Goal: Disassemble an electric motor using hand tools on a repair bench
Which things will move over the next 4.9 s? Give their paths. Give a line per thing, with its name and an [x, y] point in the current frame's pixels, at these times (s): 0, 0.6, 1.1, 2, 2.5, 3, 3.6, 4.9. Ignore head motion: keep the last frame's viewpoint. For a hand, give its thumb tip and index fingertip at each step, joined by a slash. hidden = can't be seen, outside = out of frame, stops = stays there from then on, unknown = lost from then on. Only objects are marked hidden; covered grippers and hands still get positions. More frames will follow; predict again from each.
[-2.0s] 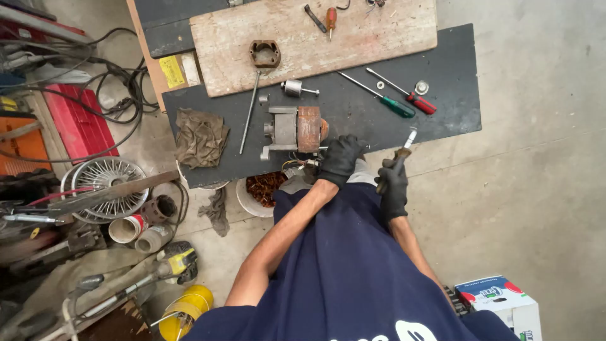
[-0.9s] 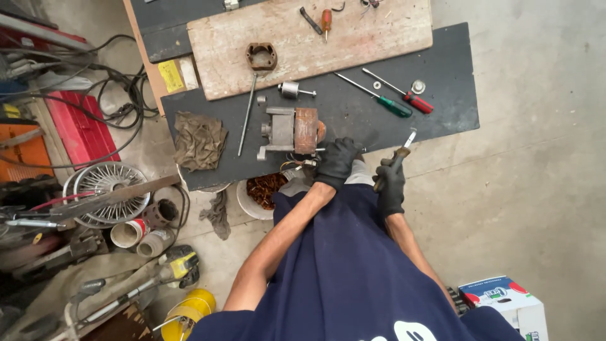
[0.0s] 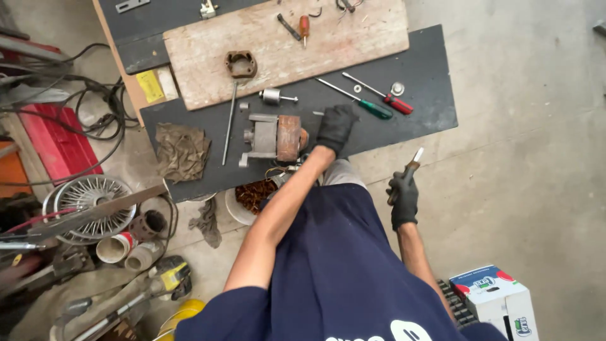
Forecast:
dark-handled pliers: [410, 170] [419, 179] [415, 177] [407, 182] [406, 182] [397, 177] [448, 177] [393, 192]
green-handled screwdriver: [360, 101] [363, 105] [383, 163] [363, 163] [363, 165] [361, 162] [360, 162] [358, 171]
left hand: [349, 111]/[346, 113] [357, 104]/[363, 98] [387, 171]/[390, 156] [358, 166]/[365, 156] [358, 168]/[366, 157] [356, 166]/[368, 154] [356, 168]/[364, 155] [356, 175]/[367, 162]
right hand: [391, 182]/[398, 172] [398, 189]/[406, 182] [397, 187]/[401, 181] [388, 193]/[393, 187] [387, 193]/[392, 188] [377, 196]/[381, 188] [421, 186]/[434, 174] [377, 205]/[377, 207]

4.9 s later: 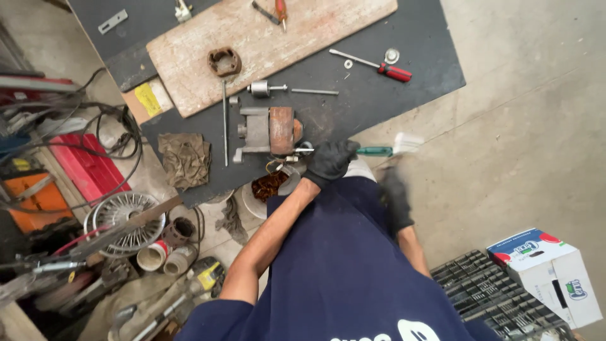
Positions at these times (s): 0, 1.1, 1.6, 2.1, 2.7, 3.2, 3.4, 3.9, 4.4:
dark-handled pliers: [398, 166] [437, 188] [405, 194] [438, 191] [397, 215] [385, 194] [426, 209] [379, 196] [398, 173]
green-handled screwdriver: [353, 151] [342, 164] [340, 164] [337, 163] [327, 169] [320, 169] [320, 172] [319, 176] [304, 192]
left hand: [354, 154]/[363, 140] [352, 170]/[350, 159] [351, 175]/[349, 163] [349, 172]/[347, 161] [344, 177]/[344, 168] [334, 173]/[335, 171] [337, 177]/[336, 173] [332, 183]/[332, 177] [330, 187]/[318, 191]
right hand: [383, 181]/[383, 183] [421, 191]/[424, 186] [398, 202]/[400, 197] [421, 195]/[433, 196] [390, 201]/[404, 211] [380, 202]/[376, 198] [417, 198]/[439, 215] [372, 194]/[378, 195] [392, 181]/[393, 177]

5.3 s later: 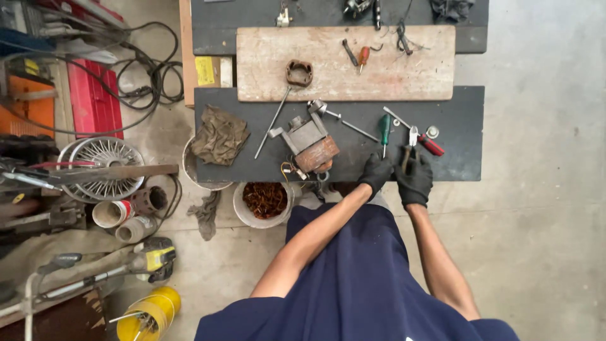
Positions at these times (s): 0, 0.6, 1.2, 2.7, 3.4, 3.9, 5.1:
green-handled screwdriver: [384, 145] [389, 122] stops
rusty electric motor: [311, 146] [312, 146] [314, 149] [344, 133] [322, 139] [317, 145] [315, 140]
left hand: [392, 156]/[389, 159] [333, 156]/[328, 160] [285, 144]/[279, 147] [391, 116]/[383, 119] [294, 148]/[292, 144] [289, 152]/[277, 154] [289, 134]/[279, 141]
right hand: [396, 161]/[408, 151] [375, 141]/[378, 146] [310, 103]/[320, 118] [357, 160]/[366, 149] [351, 169]/[339, 160] [342, 125]/[337, 99] [308, 202]/[288, 177]

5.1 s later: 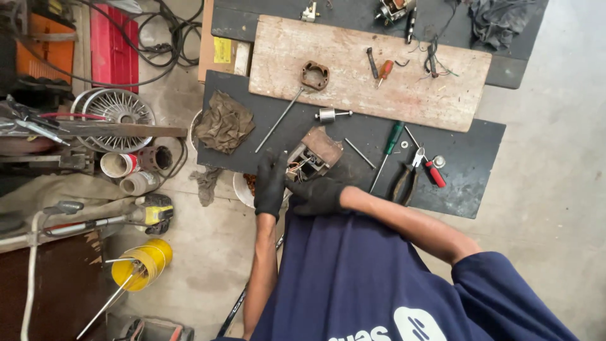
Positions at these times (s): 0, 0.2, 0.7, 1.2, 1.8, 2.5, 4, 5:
green-handled screwdriver: [387, 153] [387, 153] [387, 153] [387, 153] [387, 153] [408, 163] [404, 179] [395, 181]
rusty electric motor: [312, 155] [314, 154] [316, 152] [320, 142] [328, 142] [328, 142] [324, 140] [320, 139]
left hand: [286, 147]/[277, 148] [287, 144]/[283, 147] [289, 147]/[285, 151] [310, 124]/[301, 119] [284, 123]/[278, 117] [330, 179]/[336, 165] [361, 181]/[368, 152] [350, 176]/[351, 166]
right hand: [295, 213]/[281, 184] [320, 184]/[317, 172] [345, 161]/[342, 153] [344, 176]/[345, 168] [384, 179]/[386, 183] [386, 161]/[390, 158] [375, 174]/[381, 172] [374, 171]/[374, 171]

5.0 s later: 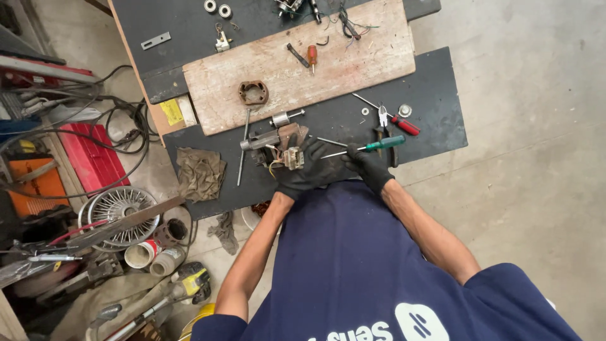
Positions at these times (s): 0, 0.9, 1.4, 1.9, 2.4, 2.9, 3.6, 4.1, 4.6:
dark-handled pliers: [383, 129] [384, 129] [429, 148] [425, 143] [463, 152] [409, 155] [414, 130] [435, 134] [453, 146]
left hand: [323, 163]/[321, 155] [335, 159]/[326, 163] [337, 156]/[328, 154] [306, 166]/[300, 160] [296, 179]/[291, 167] [340, 168]/[337, 151] [358, 159]/[355, 138] [378, 154]/[375, 139] [381, 155]/[377, 142]
right hand: [347, 148]/[348, 149] [366, 135]/[383, 133] [415, 162]/[418, 146] [412, 156]/[413, 155] [445, 147]/[442, 147] [401, 175]/[403, 175] [398, 137]/[392, 148] [423, 147]/[428, 140] [442, 154]/[443, 151]

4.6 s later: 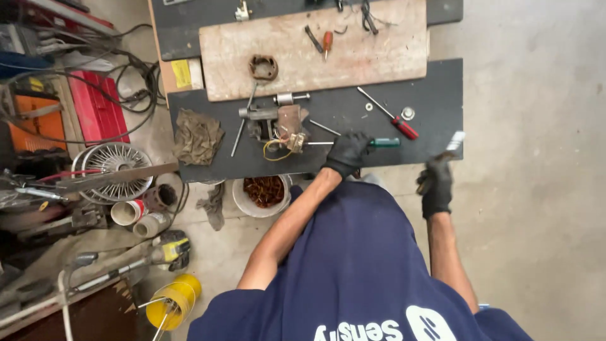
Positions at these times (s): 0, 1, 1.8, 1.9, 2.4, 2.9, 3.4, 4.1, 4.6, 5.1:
dark-handled pliers: [444, 157] [481, 166] [440, 157] [440, 157] [441, 157] [439, 156] [457, 159] [397, 159] [429, 159] [424, 128]
left hand: [372, 153]/[371, 139] [367, 151]/[369, 140] [366, 155]/[370, 142] [365, 155]/[368, 141] [367, 156]/[371, 141] [368, 156]/[370, 140] [367, 153]/[368, 138] [367, 156]/[368, 139] [367, 158]/[368, 139] [377, 136]/[376, 127]
right hand: [430, 161]/[432, 159] [459, 161]/[464, 161] [419, 165]/[427, 159] [418, 165]/[426, 160] [418, 165]/[426, 159] [416, 166]/[425, 159] [435, 163]/[441, 160] [382, 176]/[385, 165] [408, 164]/[410, 162] [406, 141]/[422, 135]

